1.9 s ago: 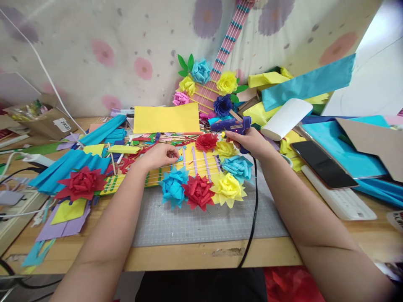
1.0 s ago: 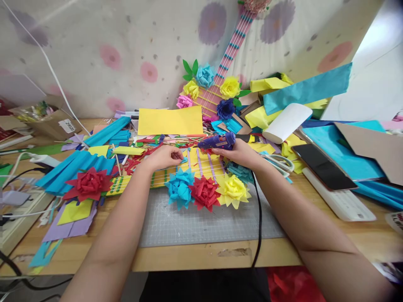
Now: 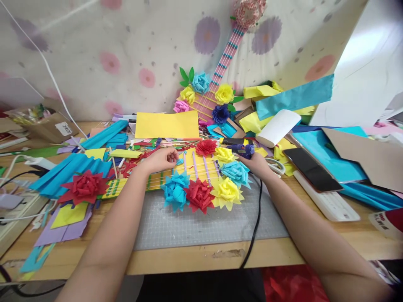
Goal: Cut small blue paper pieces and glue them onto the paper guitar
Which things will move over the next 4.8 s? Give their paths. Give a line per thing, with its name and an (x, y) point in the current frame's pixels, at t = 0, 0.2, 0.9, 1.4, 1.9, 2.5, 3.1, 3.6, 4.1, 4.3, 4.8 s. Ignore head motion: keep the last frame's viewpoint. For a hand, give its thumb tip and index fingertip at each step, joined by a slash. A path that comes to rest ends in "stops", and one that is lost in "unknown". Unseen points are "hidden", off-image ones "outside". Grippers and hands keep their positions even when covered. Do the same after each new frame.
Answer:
right hand: (235, 156)/(243, 162) (236, 158)/(242, 161) (193, 155)/(192, 157) (181, 160)/(181, 160) (181, 159)/(182, 161) (182, 159)/(182, 161) (181, 160)/(182, 161) (181, 161)/(181, 161) (182, 160)/(181, 162) (181, 155)/(181, 158) (182, 156)/(183, 158)

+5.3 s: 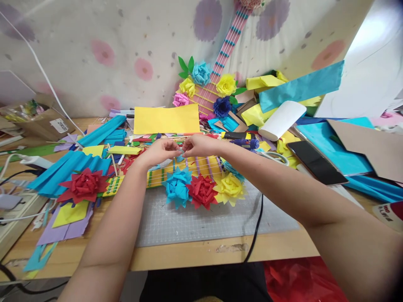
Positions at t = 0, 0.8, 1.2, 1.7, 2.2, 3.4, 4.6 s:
dark blue hot glue gun: (249, 143) (249, 143) (249, 143) (249, 146) (238, 130) (214, 147) (214, 148)
right hand: (184, 155)/(183, 154) (187, 151)/(189, 151) (268, 106)/(266, 110) (238, 154)/(244, 154) (224, 145)/(222, 139) (209, 156)/(207, 149) (208, 157)/(209, 151)

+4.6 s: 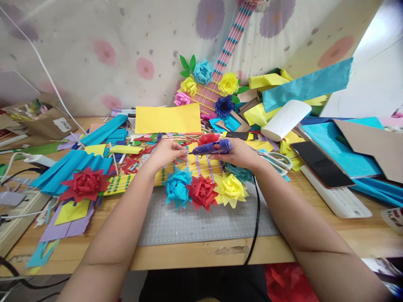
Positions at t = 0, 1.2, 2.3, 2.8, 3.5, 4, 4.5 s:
dark blue hot glue gun: (215, 148) hidden hidden hidden (237, 129) (252, 116) (256, 114)
left hand: (193, 152)/(187, 154) (193, 153)/(187, 154) (193, 153)/(187, 154) (194, 153)/(187, 155) (189, 149)/(185, 149) (186, 139)/(187, 140) (185, 142)/(189, 143)

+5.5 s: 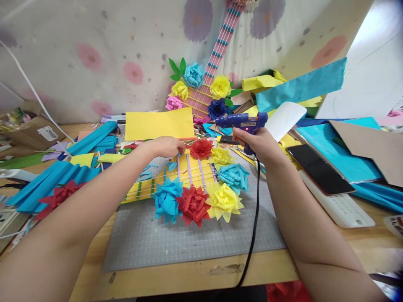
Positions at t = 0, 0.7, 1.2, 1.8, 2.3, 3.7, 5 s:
dark blue hot glue gun: (246, 122) (245, 122) (244, 122) (243, 122) (244, 122) (241, 124) (231, 131)
left hand: (175, 154)/(184, 155) (179, 151)/(183, 158) (185, 152)/(189, 153) (183, 157)/(180, 155) unknown
right hand: (232, 129)/(233, 133) (232, 130)/(233, 134) (231, 130)/(233, 134) (230, 130)/(233, 136) (231, 130)/(232, 133) (228, 132)/(231, 136) (219, 140)/(225, 140)

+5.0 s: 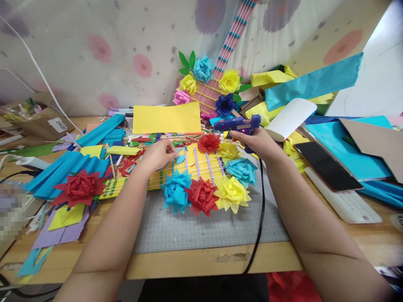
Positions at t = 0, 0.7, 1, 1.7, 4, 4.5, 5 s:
dark blue hot glue gun: (242, 124) (241, 125) (241, 124) (242, 124) (216, 148) (217, 147) (224, 138)
small blue paper piece: (181, 159) (182, 158) (181, 158) (176, 149) (187, 150) (187, 150) (184, 148)
left hand: (178, 155)/(174, 155) (180, 161)/(179, 160) (178, 159)/(178, 159) (174, 152)/(176, 150) (188, 153)/(186, 153) (189, 154)/(187, 154) (186, 150)/(182, 150)
right hand: (229, 133)/(234, 134) (230, 132)/(234, 132) (230, 133)/(234, 132) (230, 132)/(234, 135) (210, 157)/(207, 147) (211, 155)/(208, 146) (215, 147)/(217, 142)

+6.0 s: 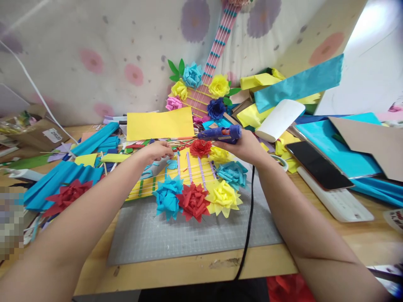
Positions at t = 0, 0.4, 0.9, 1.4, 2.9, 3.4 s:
left hand: (175, 156)/(171, 152) (174, 154)/(171, 153) (172, 151)/(174, 147) (175, 153)/(178, 147) (177, 155)/(182, 148) (176, 157)/(182, 146)

